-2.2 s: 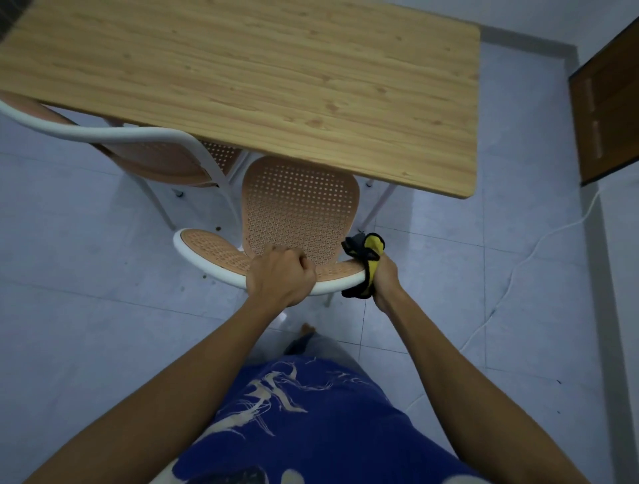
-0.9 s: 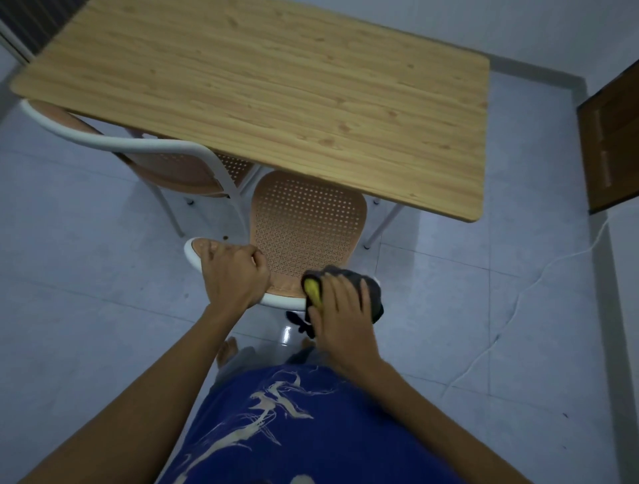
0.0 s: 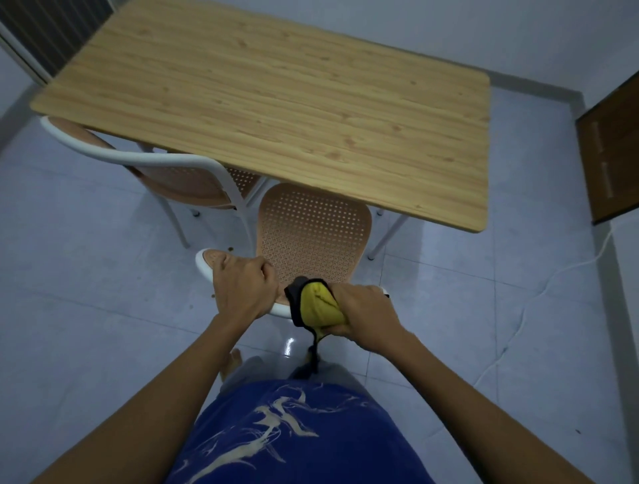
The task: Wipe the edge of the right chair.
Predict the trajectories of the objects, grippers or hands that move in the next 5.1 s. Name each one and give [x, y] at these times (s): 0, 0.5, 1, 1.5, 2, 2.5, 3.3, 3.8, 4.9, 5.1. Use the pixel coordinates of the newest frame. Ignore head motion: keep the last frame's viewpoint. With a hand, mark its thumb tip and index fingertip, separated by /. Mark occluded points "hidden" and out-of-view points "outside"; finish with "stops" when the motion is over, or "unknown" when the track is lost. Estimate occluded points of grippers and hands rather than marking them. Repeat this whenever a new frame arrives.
yellow and dark gray rag: [316, 305] [286, 303] [243, 294] [262, 298] [281, 304] [214, 275] [212, 271] [204, 249] [216, 247] [237, 261]
left hand: [264, 265]/[262, 284] [258, 255]/[262, 271] [220, 258]/[225, 260] [213, 257]/[218, 253] [206, 258]/[214, 247] [198, 254]/[207, 242] [186, 243]/[206, 241] [179, 230]/[201, 238] [192, 242]/[202, 238] [199, 246]/[214, 249]
right hand: [324, 330]/[332, 295] [284, 305]/[291, 274] [253, 299]/[253, 284] [270, 317]/[272, 284] [298, 333]/[295, 295] [223, 300]/[225, 272] [218, 295]/[222, 251] [205, 260]/[214, 254] [205, 239]/[212, 267] [232, 252]/[242, 277]

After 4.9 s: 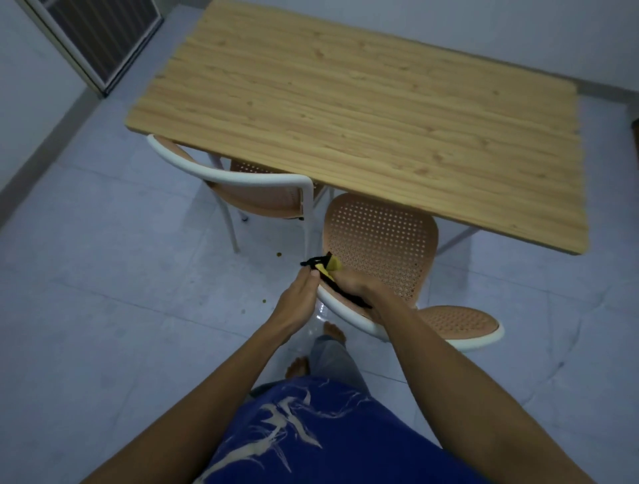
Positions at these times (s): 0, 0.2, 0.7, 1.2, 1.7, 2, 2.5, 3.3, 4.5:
yellow and dark gray rag: [329, 272] [350, 287] [376, 299] [372, 294] [370, 295] [363, 302] [375, 324] [447, 330] [489, 313]
left hand: [314, 269]/[313, 262] [326, 275]/[339, 278] [343, 271]/[347, 293] [346, 271]/[347, 301] [347, 276]/[349, 279] [351, 278]/[349, 274] [349, 286]/[347, 278] [384, 301]/[376, 311] [382, 307]/[374, 314]
right hand: [321, 264]/[324, 291] [349, 278]/[350, 302] [383, 304]/[388, 312] [379, 304]/[381, 310] [377, 302]/[381, 304] [362, 312]/[367, 310] [374, 339]/[383, 315] [459, 340]/[463, 322] [496, 317]/[486, 316]

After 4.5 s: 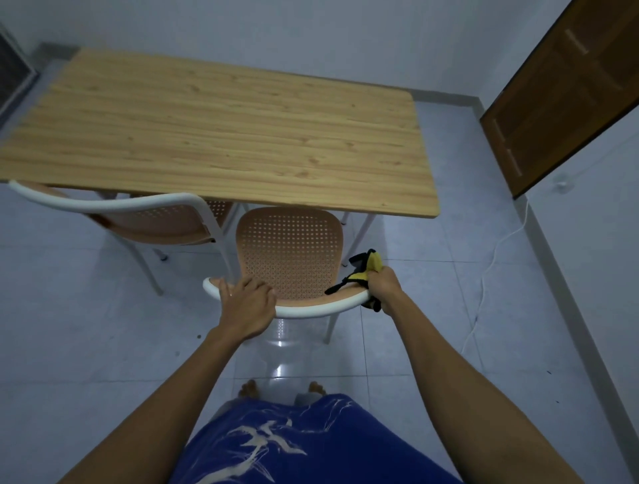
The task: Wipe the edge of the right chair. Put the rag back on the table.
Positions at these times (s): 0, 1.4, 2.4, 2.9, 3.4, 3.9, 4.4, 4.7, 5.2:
yellow and dark gray rag: [366, 273] [346, 305] [320, 286] [313, 247] [312, 227] [313, 221] [317, 213] [297, 185] [244, 167]
tan perforated chair with white frame: [290, 272] [290, 272] [287, 262] [291, 245] [292, 233] [294, 232] [293, 229] stops
left hand: [270, 288]/[270, 298] [276, 290]/[275, 305] [281, 294]/[278, 280] [279, 248]/[277, 237] [281, 227]/[279, 215] [281, 219]/[281, 210] [290, 208]/[285, 204] [286, 174]/[287, 166] [233, 152]/[225, 154]
right hand: [371, 274]/[366, 277] [355, 328]/[359, 298] [332, 296]/[323, 281] [327, 262]/[320, 244] [327, 246]/[320, 225] [327, 240]/[320, 217] [324, 211]/[312, 203] [299, 185]/[292, 169] [252, 158]/[247, 154]

